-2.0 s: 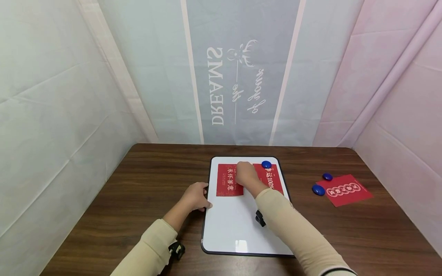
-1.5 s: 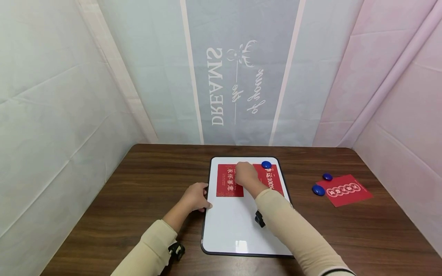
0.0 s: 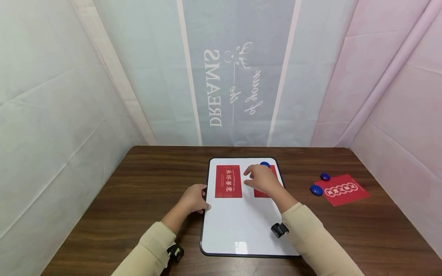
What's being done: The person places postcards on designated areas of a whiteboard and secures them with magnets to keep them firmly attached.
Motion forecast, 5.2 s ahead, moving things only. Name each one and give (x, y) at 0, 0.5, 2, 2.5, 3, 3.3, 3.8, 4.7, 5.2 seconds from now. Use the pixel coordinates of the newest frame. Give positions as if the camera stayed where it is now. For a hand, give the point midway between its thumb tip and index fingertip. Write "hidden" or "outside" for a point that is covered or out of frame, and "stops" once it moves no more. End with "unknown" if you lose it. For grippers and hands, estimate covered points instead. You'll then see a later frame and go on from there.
round blue magnet: (316, 190) (316, 190) (316, 190) (316, 190) (316, 190) (316, 190) (315, 189) (310, 189) (306, 189)
right hand: (248, 180) (258, 184) (293, 182) (301, 184) (307, 187) (308, 189) (312, 195) (310, 195) (306, 196)

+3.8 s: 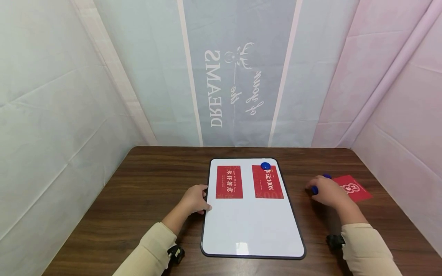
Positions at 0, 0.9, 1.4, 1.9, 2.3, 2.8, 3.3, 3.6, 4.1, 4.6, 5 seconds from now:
round blue magnet: (316, 190) (311, 190) (307, 190) (302, 187) (298, 184) (291, 182) (283, 181) (278, 180) (269, 179) (257, 176) (251, 173)
right hand: (314, 196) (312, 196) (307, 196) (302, 194) (297, 190) (289, 188) (281, 187) (277, 187) (270, 186) (257, 183) (250, 179)

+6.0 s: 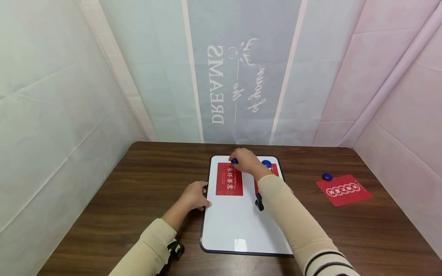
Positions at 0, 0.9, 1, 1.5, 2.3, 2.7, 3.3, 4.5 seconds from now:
right hand: (234, 165) (233, 166) (233, 166) (233, 164) (238, 166) (241, 168) (246, 171) (271, 177)

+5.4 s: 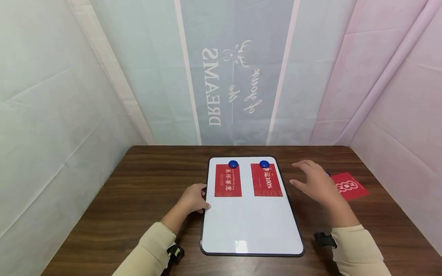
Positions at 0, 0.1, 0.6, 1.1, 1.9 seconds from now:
right hand: (298, 175) (303, 177) (322, 181) (339, 184) (361, 187)

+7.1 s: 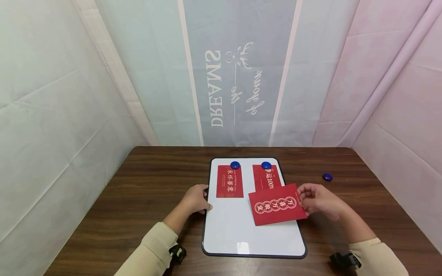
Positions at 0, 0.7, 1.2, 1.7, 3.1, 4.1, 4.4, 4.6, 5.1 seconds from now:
red postcard with coin pattern: (277, 205) (264, 209) (262, 215) (259, 224) (256, 227) stops
right hand: (302, 201) (286, 201) (281, 207) (278, 217) (276, 221) (297, 209) (307, 205) (312, 202) (323, 194)

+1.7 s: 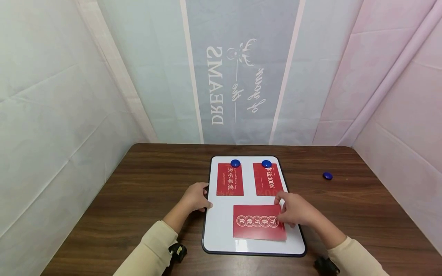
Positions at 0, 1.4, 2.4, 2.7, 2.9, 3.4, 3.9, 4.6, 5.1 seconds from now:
right hand: (279, 216) (277, 219) (297, 208) (308, 204) (313, 201) (324, 193) (329, 183) (333, 177) (331, 177)

